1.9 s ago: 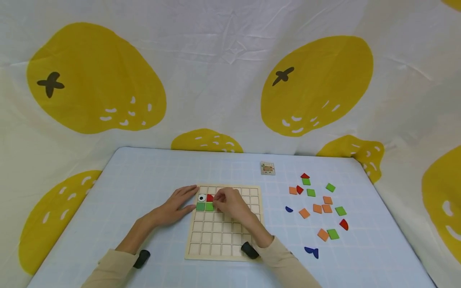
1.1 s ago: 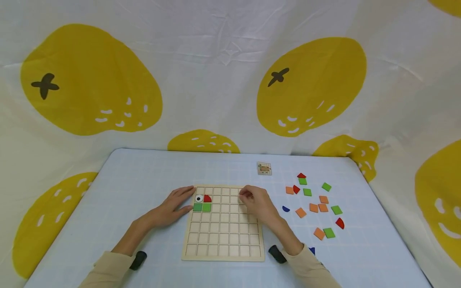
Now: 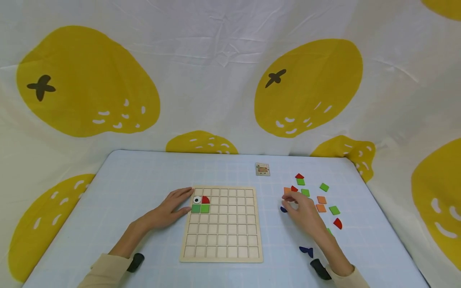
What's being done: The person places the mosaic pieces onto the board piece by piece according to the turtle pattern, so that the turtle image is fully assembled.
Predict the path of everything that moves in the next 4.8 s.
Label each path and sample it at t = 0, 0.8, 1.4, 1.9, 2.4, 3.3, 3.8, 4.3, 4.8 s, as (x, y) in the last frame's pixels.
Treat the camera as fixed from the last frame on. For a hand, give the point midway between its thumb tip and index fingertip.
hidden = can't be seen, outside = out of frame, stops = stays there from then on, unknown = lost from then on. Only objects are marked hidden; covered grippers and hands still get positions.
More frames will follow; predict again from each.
green square tile: (329, 231) (329, 231) (329, 231) (326, 233) (326, 228) (293, 206) (274, 200) (253, 198) (234, 200)
right hand: (283, 202) (309, 215) (322, 231) (324, 237) (323, 231) (294, 205) (275, 201) (254, 198) (233, 201)

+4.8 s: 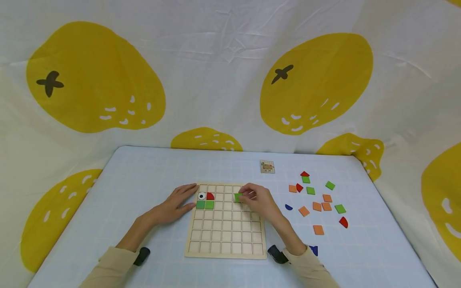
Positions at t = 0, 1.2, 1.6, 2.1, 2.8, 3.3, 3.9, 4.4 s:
green square tile: (238, 198) (208, 213) stops
right hand: (238, 198) (208, 213) (208, 215) (224, 205) (253, 196) (280, 189) (295, 189) (296, 190)

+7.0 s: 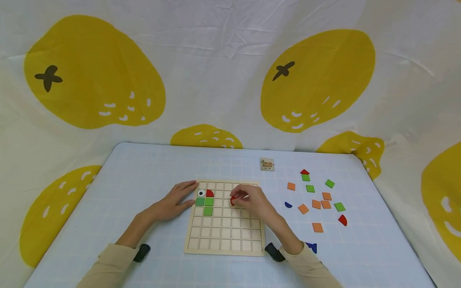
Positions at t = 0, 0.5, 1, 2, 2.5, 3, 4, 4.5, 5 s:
red quarter-circle tile: (233, 201) (215, 212) (207, 220) stops
orange square tile: (303, 209) (303, 209) (303, 209) (303, 209) (303, 209) (303, 209) (303, 209) (303, 206) (290, 203)
right hand: (231, 201) (212, 213) (204, 220) (203, 223) (223, 208) (249, 203) (295, 205) (298, 206) (284, 204)

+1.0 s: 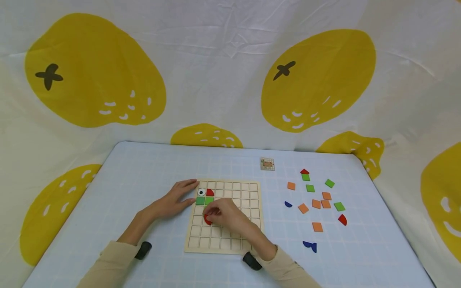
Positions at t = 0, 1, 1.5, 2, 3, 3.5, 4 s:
orange square tile: (303, 208) (303, 208) (303, 208) (303, 208) (303, 208) (303, 205) (290, 202)
right hand: (204, 219) (204, 222) (223, 207) (249, 202) (295, 205) (298, 206) (284, 203)

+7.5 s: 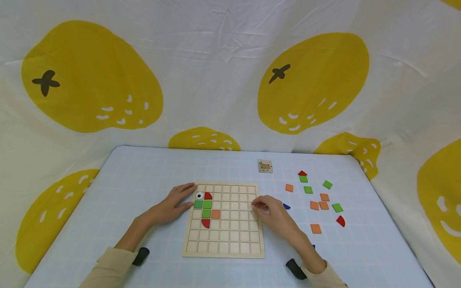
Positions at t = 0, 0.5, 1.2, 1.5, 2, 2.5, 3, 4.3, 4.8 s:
orange square tile: (316, 229) (316, 229) (317, 228) (317, 228) (312, 222) (300, 216) (282, 209) (224, 216) (215, 222)
right hand: (252, 210) (277, 208) (307, 225) (311, 230) (306, 228) (297, 218) (279, 210) (223, 217) (213, 224)

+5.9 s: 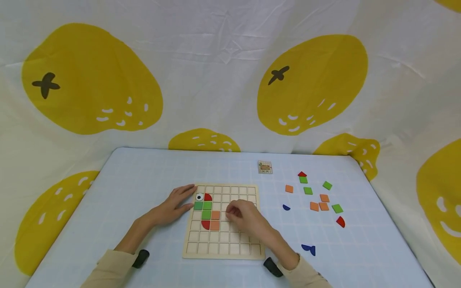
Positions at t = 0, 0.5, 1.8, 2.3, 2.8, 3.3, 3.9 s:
orange square tile: (289, 189) (289, 189) (289, 188) (287, 188) (277, 189) (260, 193) (235, 203)
right hand: (225, 218) (247, 208) (284, 188) (283, 190) (274, 190) (257, 193) (234, 204)

